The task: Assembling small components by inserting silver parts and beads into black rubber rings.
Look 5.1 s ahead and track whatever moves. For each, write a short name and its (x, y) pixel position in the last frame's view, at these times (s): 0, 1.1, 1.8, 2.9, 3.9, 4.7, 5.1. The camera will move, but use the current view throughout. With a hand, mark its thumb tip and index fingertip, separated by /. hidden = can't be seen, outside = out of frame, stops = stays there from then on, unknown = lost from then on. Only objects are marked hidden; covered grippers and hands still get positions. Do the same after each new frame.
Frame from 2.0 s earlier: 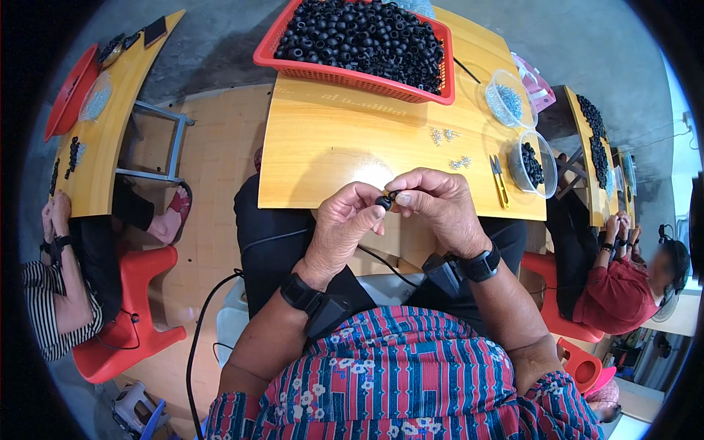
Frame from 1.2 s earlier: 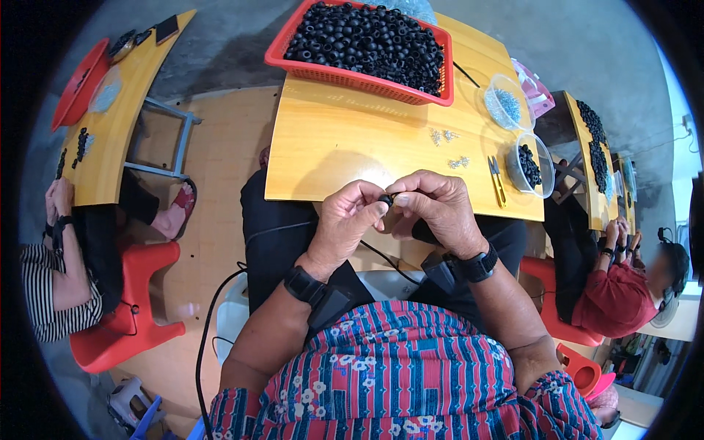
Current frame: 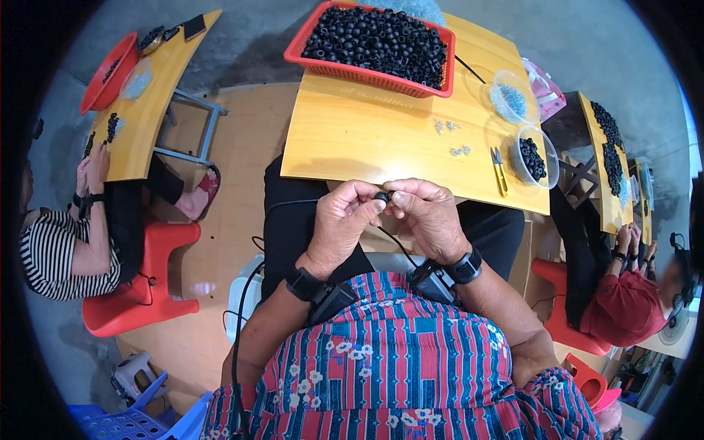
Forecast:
right hand: (396, 198)/(387, 186) (392, 196)/(385, 189) (391, 194)/(382, 185) (393, 191)/(377, 204) (391, 190)/(380, 206) (391, 195)/(379, 191) (388, 197)/(378, 194)

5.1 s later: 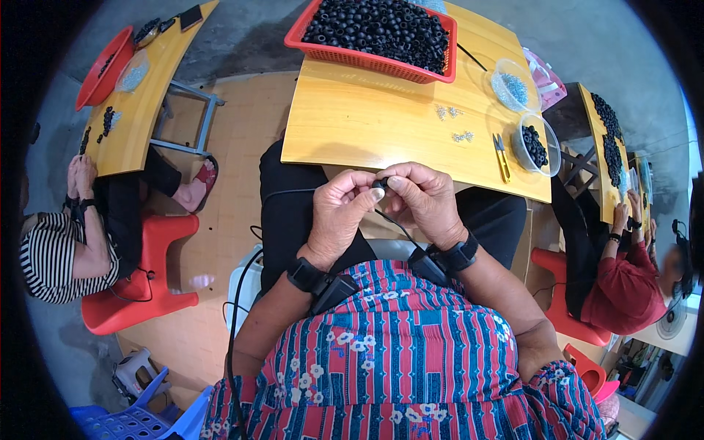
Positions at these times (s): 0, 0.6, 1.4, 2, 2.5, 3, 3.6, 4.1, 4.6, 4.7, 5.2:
black rubber ring: (380, 185) (379, 186) (377, 183) (377, 180) (380, 180) (379, 180) (383, 190) (387, 189) (387, 192) (387, 193) (451, 145)
left hand: (379, 191)/(379, 186) (378, 192)/(379, 186) (380, 191)/(379, 179) (376, 190)/(377, 176) (377, 190)/(379, 176) (378, 190)/(379, 173) (392, 201)/(391, 170) (393, 203)/(391, 171) (400, 205)/(394, 168) (398, 205)/(393, 170) (386, 187)/(384, 156)
right hand: (392, 181)/(382, 178) (390, 183)/(382, 177) (392, 173)/(380, 189) (391, 172)/(381, 180) (391, 172)/(383, 184) (390, 171)/(380, 185) (389, 195)/(382, 185) (392, 196)/(385, 183) (389, 201)/(386, 186) (389, 200)/(386, 186) (451, 154)/(452, 148)

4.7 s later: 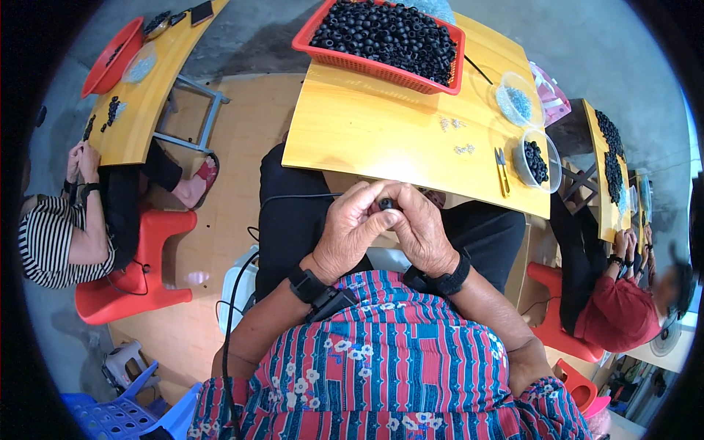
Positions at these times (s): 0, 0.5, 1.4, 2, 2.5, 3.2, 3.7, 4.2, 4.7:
black rubber ring: (386, 203) (453, 158) hidden hidden hidden hidden hidden hidden hidden
black rubber ring: hidden hidden hidden hidden hidden (426, 70) (391, 177) (387, 195) (376, 198)
left hand: (397, 216)/(393, 181) (386, 198)/(385, 165) (379, 191)/(388, 168) (374, 194)/(383, 175) (375, 194)/(385, 177) (376, 189)/(384, 173) (376, 187)/(386, 175) (376, 190)/(387, 188) (370, 194)/(375, 195)
right hand: (388, 211)/(385, 197) (452, 167)/(454, 161) (451, 86)/(449, 70) (437, 73)/(431, 59) (436, 73)/(428, 58) (429, 78)/(430, 67) (395, 185)/(393, 172) (399, 207)/(404, 189) (459, 166)/(460, 160)

